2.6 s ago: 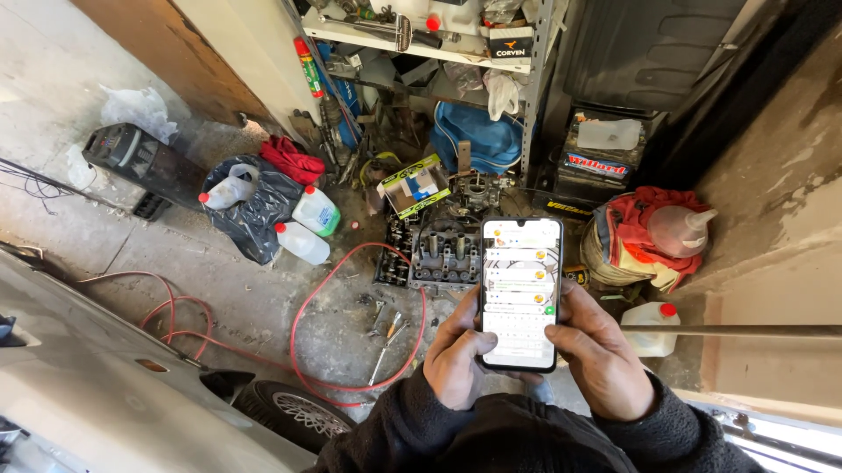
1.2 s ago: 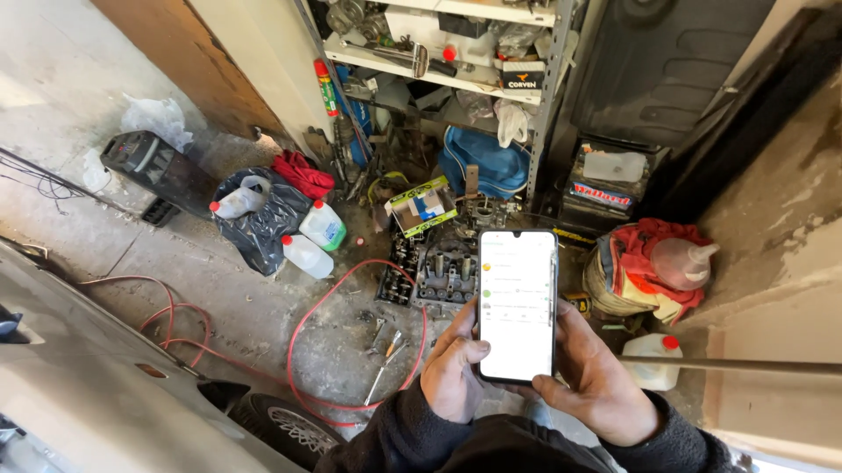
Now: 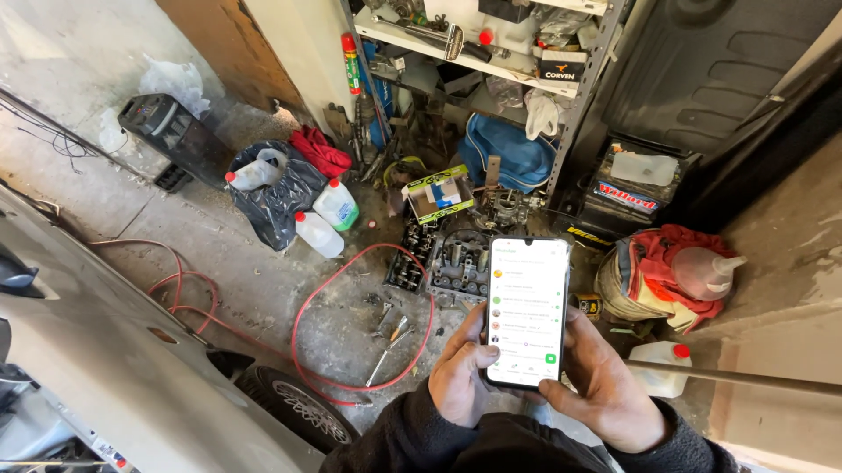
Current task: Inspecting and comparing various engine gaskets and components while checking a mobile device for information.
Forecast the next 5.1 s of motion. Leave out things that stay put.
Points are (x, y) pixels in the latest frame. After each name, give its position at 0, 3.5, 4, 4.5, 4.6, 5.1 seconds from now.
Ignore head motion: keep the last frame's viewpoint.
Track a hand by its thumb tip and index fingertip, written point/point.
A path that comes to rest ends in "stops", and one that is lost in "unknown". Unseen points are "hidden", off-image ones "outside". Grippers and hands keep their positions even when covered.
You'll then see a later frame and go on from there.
narrow shiny perforated gasket: hidden hidden hidden (579, 435) (563, 442) (488, 354)
left hand: (487, 355)/(498, 301) (533, 102)/(535, 102) unknown

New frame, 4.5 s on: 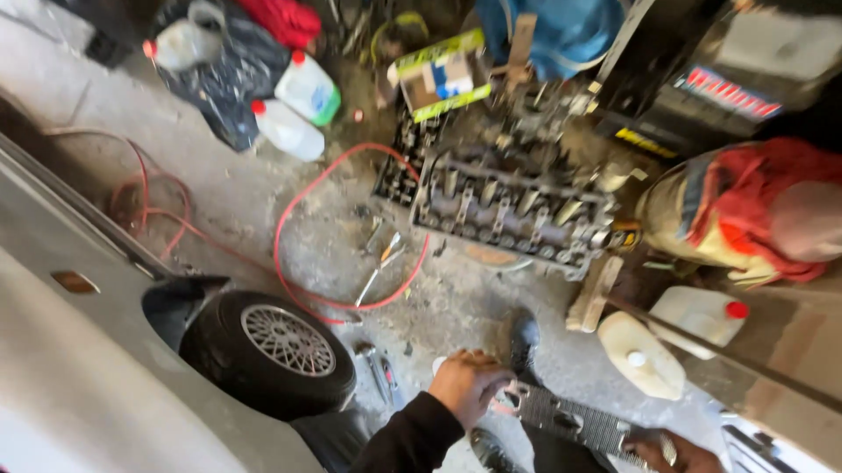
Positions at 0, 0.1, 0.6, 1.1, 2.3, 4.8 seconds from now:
narrow shiny perforated gasket: (566, 419) (551, 400) (476, 286) (487, 256) (479, 262) (483, 242)
left hand: (502, 385)/(507, 377) (482, 370)/(481, 357) (402, 274)/(403, 269) (407, 252)/(408, 246) (415, 247)/(412, 240) (411, 240)/(411, 237)

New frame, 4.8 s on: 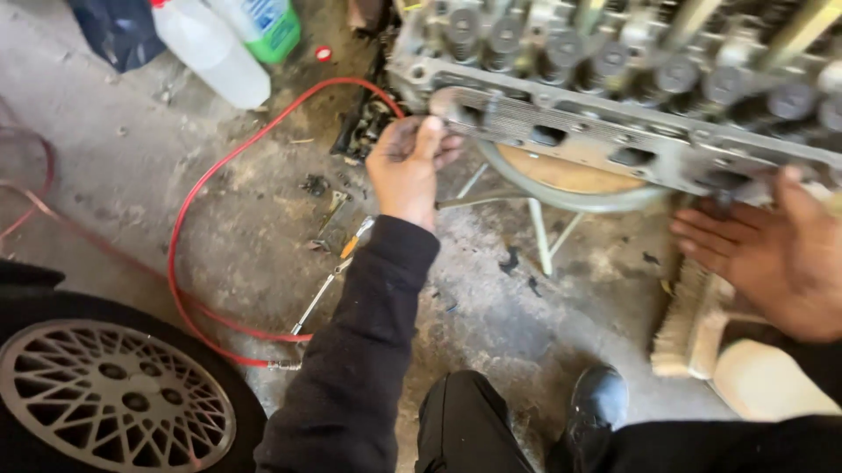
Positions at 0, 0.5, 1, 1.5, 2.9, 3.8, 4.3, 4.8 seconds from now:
narrow shiny perforated gasket: (592, 146) (603, 129) (603, 133) (577, 219) (666, 319) (582, 189) (608, 153) (607, 144)
left hand: (436, 123)/(434, 122) (444, 101)/(440, 102) (438, 109)/(437, 110) (415, 215)/(411, 211) (648, 209)/(654, 174) (506, 192)/(500, 194) (532, 154)/(524, 161) (539, 146)/(539, 154)
right hand: (793, 172)/(733, 211) (821, 157)/(734, 183) (814, 159)/(743, 167) (790, 235)/(725, 255) (714, 315)/(754, 323) (769, 262)/(771, 250) (807, 210)/(820, 208) (808, 185)/(822, 181)

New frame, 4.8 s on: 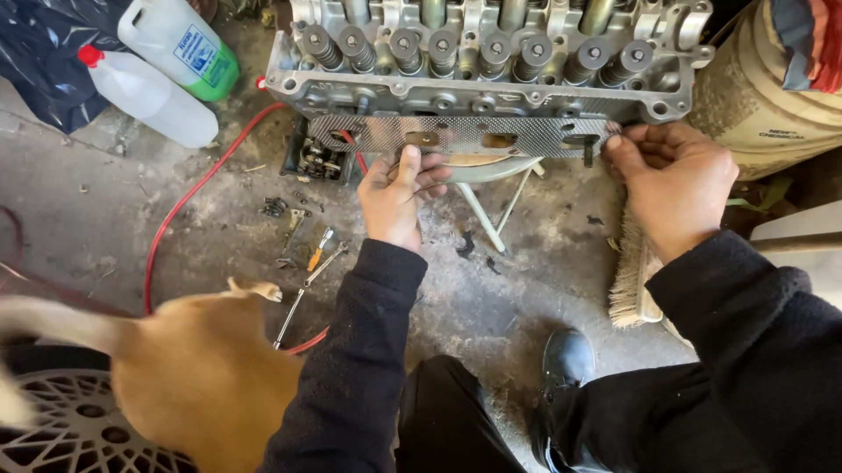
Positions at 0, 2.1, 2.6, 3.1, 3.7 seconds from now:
narrow shiny perforated gasket: (462, 137) (462, 127) (471, 129) (475, 123) (465, 112)
left hand: (409, 149)/(416, 155) (389, 142)/(397, 140) (392, 141)/(398, 139) (387, 139)/(393, 140) (383, 132)/(382, 131)

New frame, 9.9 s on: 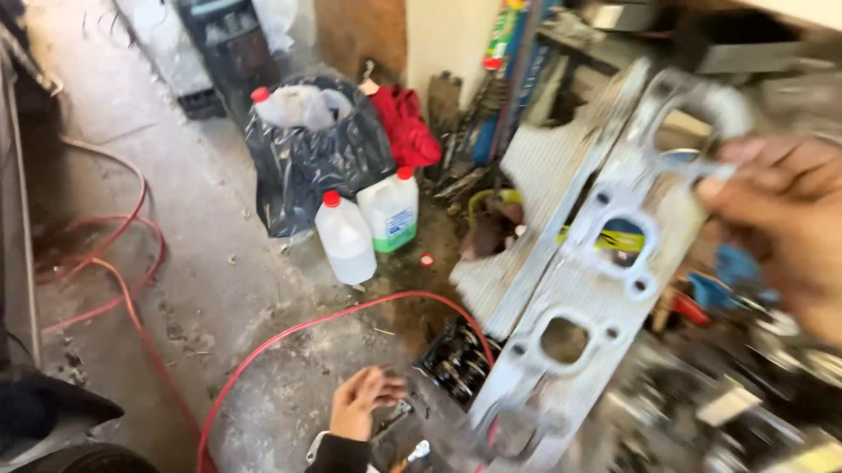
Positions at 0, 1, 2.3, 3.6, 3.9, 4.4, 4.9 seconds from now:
wide gray gasket with heat shield flap: (592, 282) outside hidden hidden hidden hidden hidden
left hand: (371, 377)/(385, 370) outside unknown
right hand: (765, 218)/(768, 201) outside unknown

